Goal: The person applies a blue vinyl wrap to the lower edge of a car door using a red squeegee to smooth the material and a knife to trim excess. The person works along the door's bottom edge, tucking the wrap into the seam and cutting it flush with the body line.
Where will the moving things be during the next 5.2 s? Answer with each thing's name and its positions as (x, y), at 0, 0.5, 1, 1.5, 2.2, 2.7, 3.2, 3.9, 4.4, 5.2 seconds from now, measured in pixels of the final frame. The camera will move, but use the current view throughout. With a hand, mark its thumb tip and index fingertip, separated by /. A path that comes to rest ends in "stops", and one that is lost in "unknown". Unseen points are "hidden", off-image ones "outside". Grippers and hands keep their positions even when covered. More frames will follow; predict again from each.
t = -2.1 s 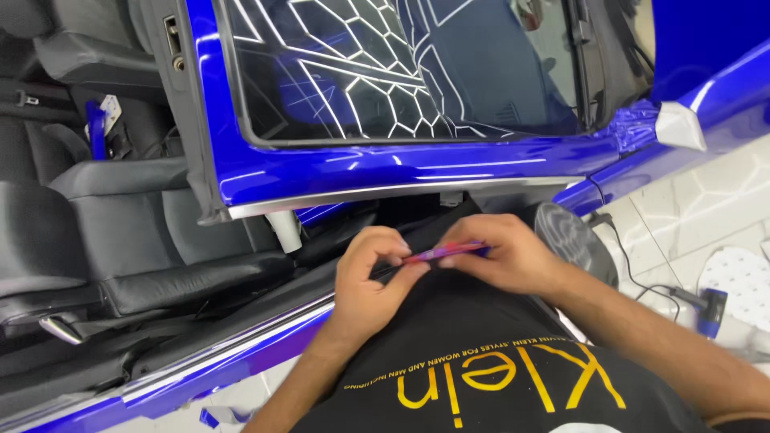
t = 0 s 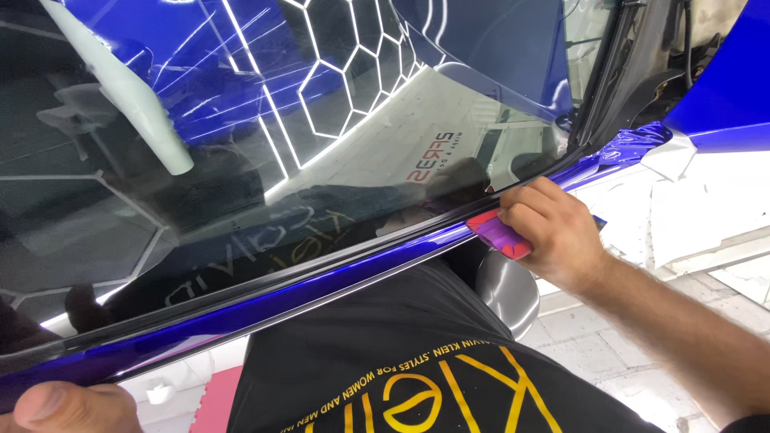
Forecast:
red and purple squeegee: (500, 233) (490, 232) (571, 189) (505, 232) (539, 297) (631, 261) (612, 215) (551, 180) (535, 183) (537, 185)
right hand: (486, 221)/(508, 223) (494, 219)/(502, 222) (541, 203)/(552, 202) (502, 240)/(504, 231) (535, 307)/(541, 300) (620, 272)/(632, 252) (579, 192)/(572, 191) (502, 192)/(494, 178) (492, 186)/(492, 173) (496, 184)/(499, 173)

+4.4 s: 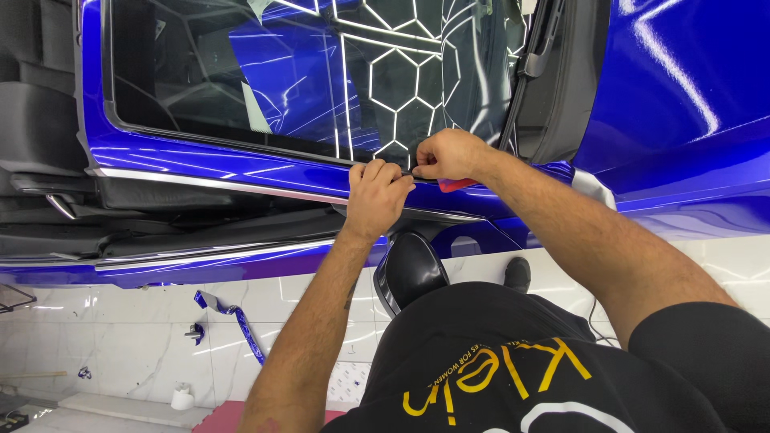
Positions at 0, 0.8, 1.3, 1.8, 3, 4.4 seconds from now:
red and purple squeegee: (456, 184) (458, 186) (458, 281) (381, 293) (386, 209) (380, 172)
left hand: (412, 179)/(407, 180) (387, 169)/(397, 151) (385, 167)/(394, 153) (386, 166)/(391, 163) (385, 171)/(392, 155) (380, 167)/(398, 155)
right hand: (417, 175)/(423, 170) (419, 173)/(427, 170) (444, 249)/(448, 242) (377, 305)/(380, 280) (386, 220)/(388, 207) (377, 173)/(380, 171)

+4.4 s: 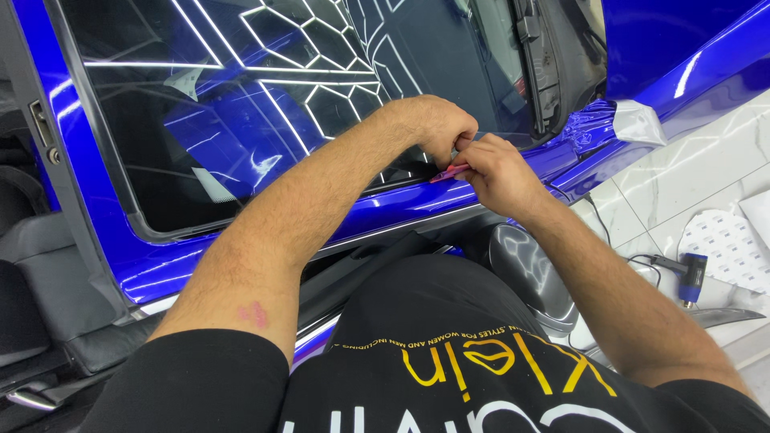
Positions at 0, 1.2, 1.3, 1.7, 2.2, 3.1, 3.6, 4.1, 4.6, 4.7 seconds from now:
red and purple squeegee: (454, 172) (435, 178) (435, 179) (428, 181) (511, 157) (461, 219) (430, 180) (416, 182) (454, 168) (459, 188)
left hand: (442, 171)/(456, 151) (441, 160)/(456, 151) (442, 160)/(457, 150) (434, 158)/(456, 153) (434, 182)/(447, 147) (414, 175)/(424, 138) (414, 178)/(425, 143) (411, 176)/(426, 148) (410, 181)/(422, 147) (411, 182)/(421, 145)
right hand: (450, 175)/(454, 171) (430, 181)/(437, 177) (429, 181)/(436, 177) (425, 183)/(434, 179) (499, 166)/(502, 155) (434, 223)/(442, 168) (434, 184)/(432, 176) (415, 184)/(421, 178) (440, 178)/(446, 169) (447, 193)/(452, 183)

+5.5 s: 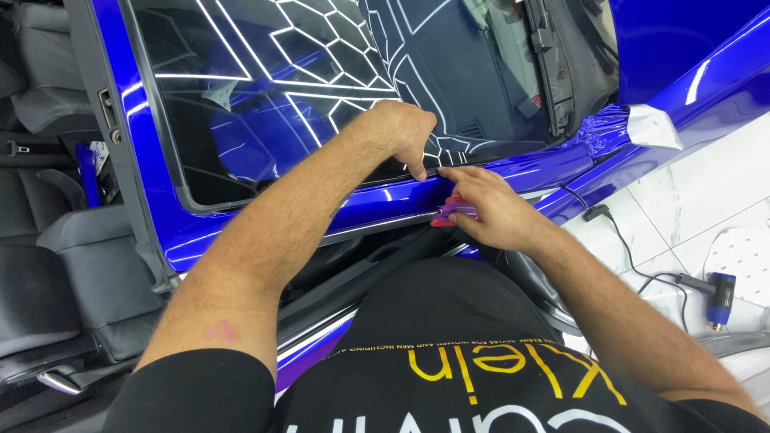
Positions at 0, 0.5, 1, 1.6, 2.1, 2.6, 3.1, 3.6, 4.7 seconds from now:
red and purple squeegee: (455, 212) (443, 213) (447, 209) (432, 214) (436, 214) (424, 174) (418, 176) (482, 120) (434, 205)
left hand: (426, 172)/(419, 135) (420, 177)/(421, 144) (406, 174)/(417, 139) (402, 176)/(414, 150) (409, 176)/(409, 143) (407, 178)/(404, 149) (402, 176)/(399, 152) (406, 176)/(400, 150) (406, 180)/(413, 145)
right hand: (449, 217)/(454, 208) (438, 218)/(443, 211) (439, 216)/(444, 208) (429, 220)/(434, 214) (435, 221)/(437, 213) (429, 177)/(429, 171) (424, 179)/(428, 172) (468, 141)/(473, 130) (440, 205)/(433, 198)

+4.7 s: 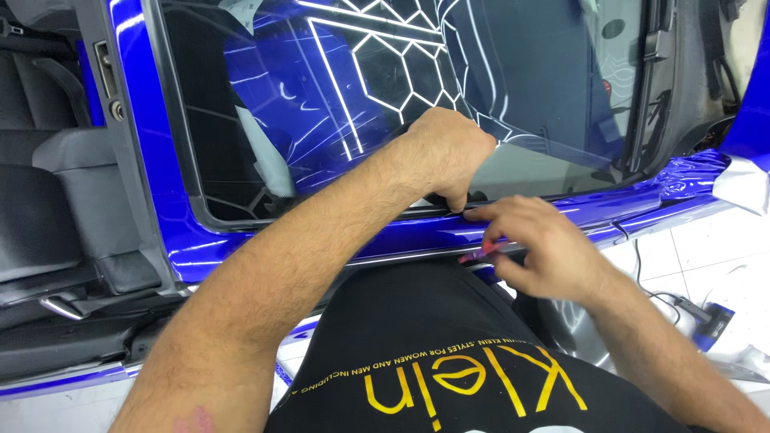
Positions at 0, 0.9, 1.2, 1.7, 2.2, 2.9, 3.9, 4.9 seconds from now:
red and purple squeegee: (484, 253) (471, 269) (464, 265) (466, 266) (469, 263) (470, 264) (501, 203) (434, 216)
left hand: (454, 205)/(471, 162) (445, 197)/(451, 155) (444, 207)/(452, 162) (432, 209)/(453, 174) (428, 212)/(443, 182) (420, 213)/(446, 183) (435, 216)/(448, 167) (426, 200)/(449, 164)
right hand: (490, 253)/(484, 244) (480, 273)/(477, 265) (473, 268)/(470, 263) (475, 267)/(471, 262) (479, 270)/(474, 263) (480, 268)/(476, 263) (494, 212)/(488, 195) (442, 212)/(446, 207)

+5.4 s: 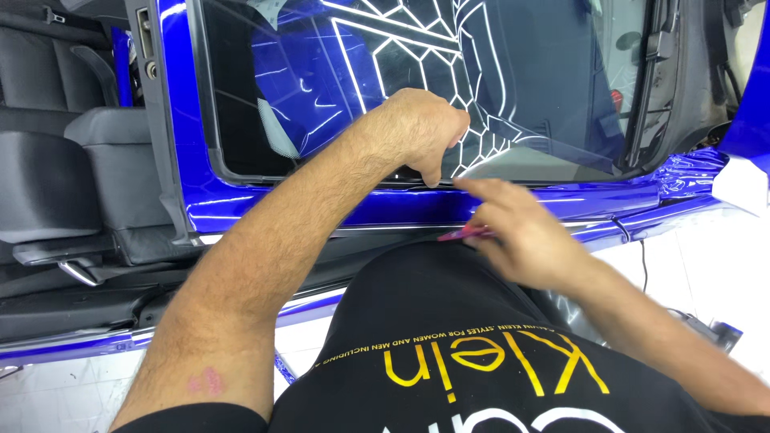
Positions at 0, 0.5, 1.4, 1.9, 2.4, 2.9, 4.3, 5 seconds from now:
red and purple squeegee: (467, 233) (444, 239) (425, 238) (415, 241) (408, 246) (411, 238) (417, 185) (412, 174)
left hand: (429, 182)/(445, 146) (420, 185)/(423, 146) (404, 177)/(419, 143) (401, 184)/(410, 149) (393, 187)/(414, 154) (391, 185)/(406, 159) (391, 188)/(412, 152) (389, 195)/(383, 189)
right hand: (470, 236)/(472, 229) (448, 245)/(456, 238) (429, 240)/(436, 237) (420, 241)/(428, 236) (412, 246)/(419, 239) (414, 238)/(422, 235) (418, 188)/(421, 183) (423, 181)/(427, 172)

